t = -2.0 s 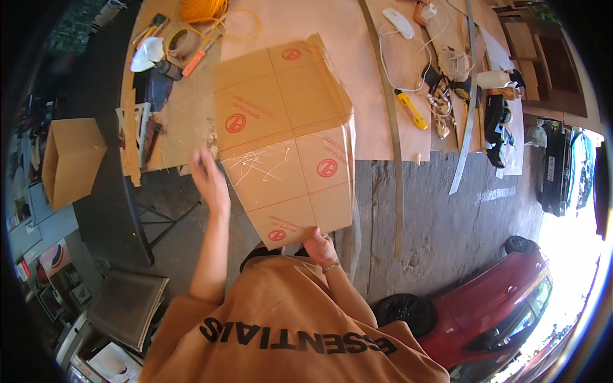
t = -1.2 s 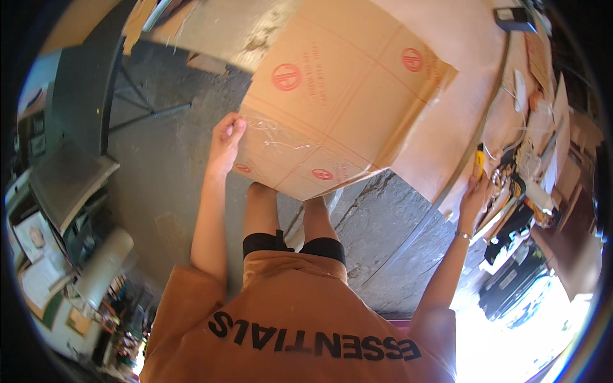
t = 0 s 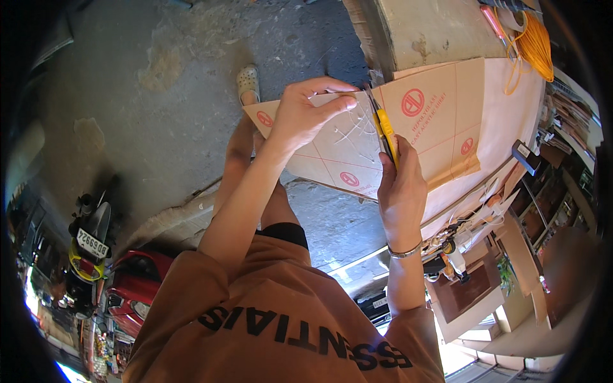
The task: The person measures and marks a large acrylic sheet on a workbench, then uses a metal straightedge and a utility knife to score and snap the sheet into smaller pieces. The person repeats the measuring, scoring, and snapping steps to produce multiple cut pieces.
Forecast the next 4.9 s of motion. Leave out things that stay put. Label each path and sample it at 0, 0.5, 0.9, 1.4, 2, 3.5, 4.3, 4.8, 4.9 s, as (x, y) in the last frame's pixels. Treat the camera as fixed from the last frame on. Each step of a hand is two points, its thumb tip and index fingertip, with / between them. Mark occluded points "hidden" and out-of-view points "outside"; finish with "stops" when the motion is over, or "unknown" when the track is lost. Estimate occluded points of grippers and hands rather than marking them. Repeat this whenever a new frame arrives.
paper-covered acrylic sheet, larger piece: (433, 120) (433, 120) (433, 120) (433, 120) (433, 120) (433, 120) (433, 120) (433, 120) (421, 125)
paper-covered acrylic sheet, smaller piece: (330, 153) (329, 153) (331, 154) (331, 154) (329, 153) (331, 143) (287, 132) (280, 157) (265, 159)
yellow utility knife: (386, 132) (386, 137) (387, 136) (388, 136) (388, 134) (390, 185) (417, 244) (434, 241) (434, 241)
left hand: (352, 102)/(353, 91) (355, 102)/(355, 90) (353, 102)/(354, 90) (354, 101)/(355, 90) (355, 100)/(357, 90) (348, 91)/(346, 83) (234, 51)/(231, 41) (204, 88)/(198, 77) (178, 100)/(174, 87)
right hand: (380, 155)/(396, 134) (382, 160)/(397, 139) (383, 159)/(399, 138) (382, 158)/(398, 136) (384, 157)/(400, 134) (392, 210)/(403, 193) (410, 253)/(406, 255) (412, 188)/(437, 184) (404, 166)/(433, 158)

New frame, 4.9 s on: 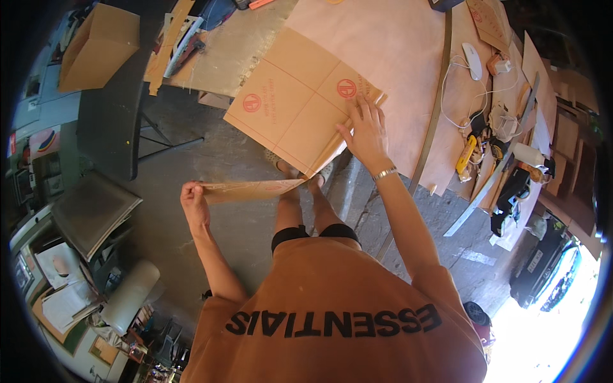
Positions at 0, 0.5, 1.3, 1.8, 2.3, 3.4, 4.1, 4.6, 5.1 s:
paper-covered acrylic sheet, larger piece: (302, 101) (298, 98) (298, 98) (298, 98) (289, 111) (172, 229) (169, 236) (141, 251) (163, 254)
paper-covered acrylic sheet, smaller piece: (249, 191) (188, 244) (491, 165) (490, 155) (499, 167) stops
left hand: (197, 189)/(195, 186) (108, 253)/(108, 246) (240, 207)/(239, 208) (235, 207)/(238, 217) (262, 155)/(258, 140) (134, 289)/(125, 279) (135, 259)/(139, 250) (133, 285)/(135, 279) (160, 288)/(153, 291)
right hand: (342, 127)/(353, 101) (297, 205)/(291, 158) (499, 196)/(491, 191) (488, 184)/(488, 188) (436, 154)/(447, 139) (173, 273)/(180, 264) (204, 277)/(180, 271) (155, 271)/(147, 245) (139, 285)/(148, 265)

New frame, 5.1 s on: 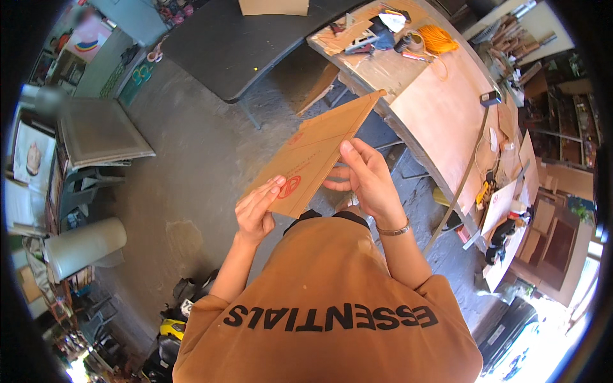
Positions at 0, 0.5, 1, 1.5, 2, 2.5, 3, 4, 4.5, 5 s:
paper-covered acrylic sheet, larger piece: (314, 155) (375, 172) (418, 160) (456, 161) (455, 151) (426, 97) (430, 117) (444, 128) (433, 107) (447, 105)
left hand: (267, 195)/(278, 185) (346, 172)/(361, 163) (412, 128)/(408, 116) (449, 152)/(458, 149) (450, 134)/(456, 131) (468, 113)/(491, 111) (464, 93)/(472, 83) (428, 100)/(432, 94) (417, 72)/(416, 67) (413, 67)/(415, 63)
right hand: (347, 140)/(328, 144) (405, 179)/(407, 162) (466, 180)/(463, 175) (473, 174)/(470, 167) (479, 171)/(473, 162) (454, 143)/(454, 132) (457, 140)/(456, 135) (462, 154)/(456, 146) (454, 144)/(447, 141) (465, 152)/(472, 142)

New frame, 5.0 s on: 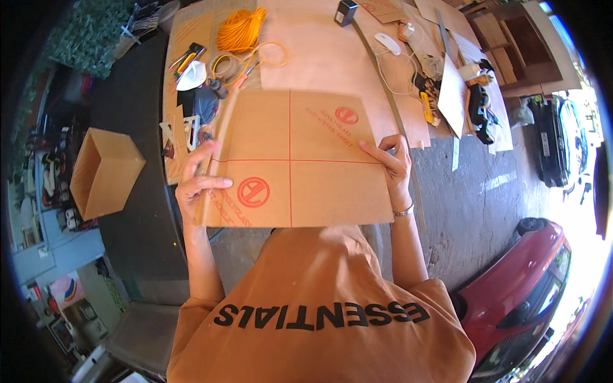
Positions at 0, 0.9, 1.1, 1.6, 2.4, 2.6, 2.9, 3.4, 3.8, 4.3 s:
paper-covered acrylic sheet, larger piece: (299, 159) (311, 145) (315, 144) (324, 126) stops
paper-covered acrylic sheet, smaller piece: (452, 96) (452, 96) (452, 96) (452, 96) (451, 92) (455, 93) (456, 66) (437, 43) stops
yellow utility knife: (426, 107) (426, 107) (426, 107) (423, 102) (381, 98) stops
black and yellow tape measure: hidden hidden hidden hidden hidden hidden hidden (442, 89) (446, 88) (426, 90)
left hand: (229, 187)/(226, 179) (269, 145)/(271, 141) (283, 142)/(282, 141) (241, 152)/(247, 163) (265, 127)/(260, 125) (275, 123)/(270, 121) (293, 121)/(289, 120) (292, 146)/(290, 143) (272, 165)/(260, 159) (408, 104)/(391, 89)
right hand: (368, 156)/(365, 141) (403, 157)/(401, 158) (420, 153)/(417, 155) (419, 116)/(425, 109) (447, 124)/(439, 122) (450, 123)/(450, 121) (455, 93)/(455, 89) (446, 62)/(446, 62) (449, 92)/(452, 84) (433, 90)/(432, 89)

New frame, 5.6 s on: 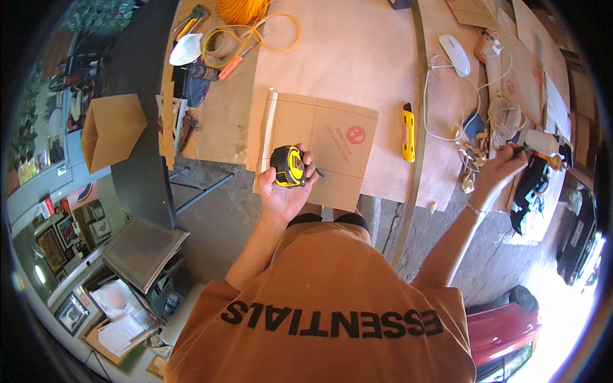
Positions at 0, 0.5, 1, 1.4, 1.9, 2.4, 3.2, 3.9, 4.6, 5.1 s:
black and yellow tape measure: (289, 166) (280, 174) (315, 178) (449, 190) (483, 189) (448, 172) (290, 134) (290, 112) stops
black pen: (518, 151) (532, 172) (523, 180) (523, 185) (521, 180) (509, 173) (383, 156) (387, 138) (383, 139) (383, 141)
left hand: (267, 171)/(301, 147) (265, 178)/(289, 157) (306, 157)/(328, 164) (477, 174)/(478, 175) (505, 172)/(502, 183) (468, 142)/(464, 158) (317, 132)/(282, 121) (309, 113)/(273, 99) stops
right hand: (511, 147)/(514, 149) (527, 163)/(519, 158) (530, 169)/(518, 167) (543, 187)/(531, 178) (520, 176)/(520, 174) (503, 165)/(508, 163) (364, 154)/(365, 146) (389, 136)/(384, 126) stops

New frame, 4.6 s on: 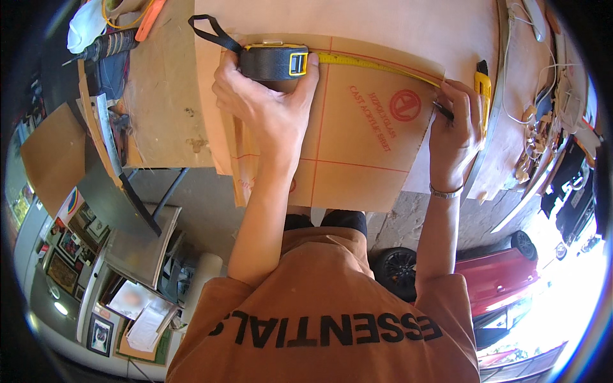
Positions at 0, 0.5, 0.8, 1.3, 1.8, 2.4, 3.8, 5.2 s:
black and yellow tape measure: (274, 61) (270, 60) (261, 62) (258, 62) stops
black pen: (443, 111) (444, 114) (443, 115) (446, 114) (448, 112) (495, 142) (458, 119) (457, 118)
left hand: (310, 60)/(238, 49) (311, 58)/(234, 49) (306, 56)/(226, 53) (304, 56)/(225, 52) (302, 57)/(228, 53) (307, 57)/(226, 53) (304, 56)/(225, 53) (297, 55)/(226, 55)
right hand: (444, 100)/(444, 88) (446, 102)/(444, 87) (446, 101)/(442, 86) (443, 96)/(443, 85) (444, 94)/(445, 82) (513, 144)/(521, 114) (432, 91)/(427, 89) (431, 89)/(427, 88)

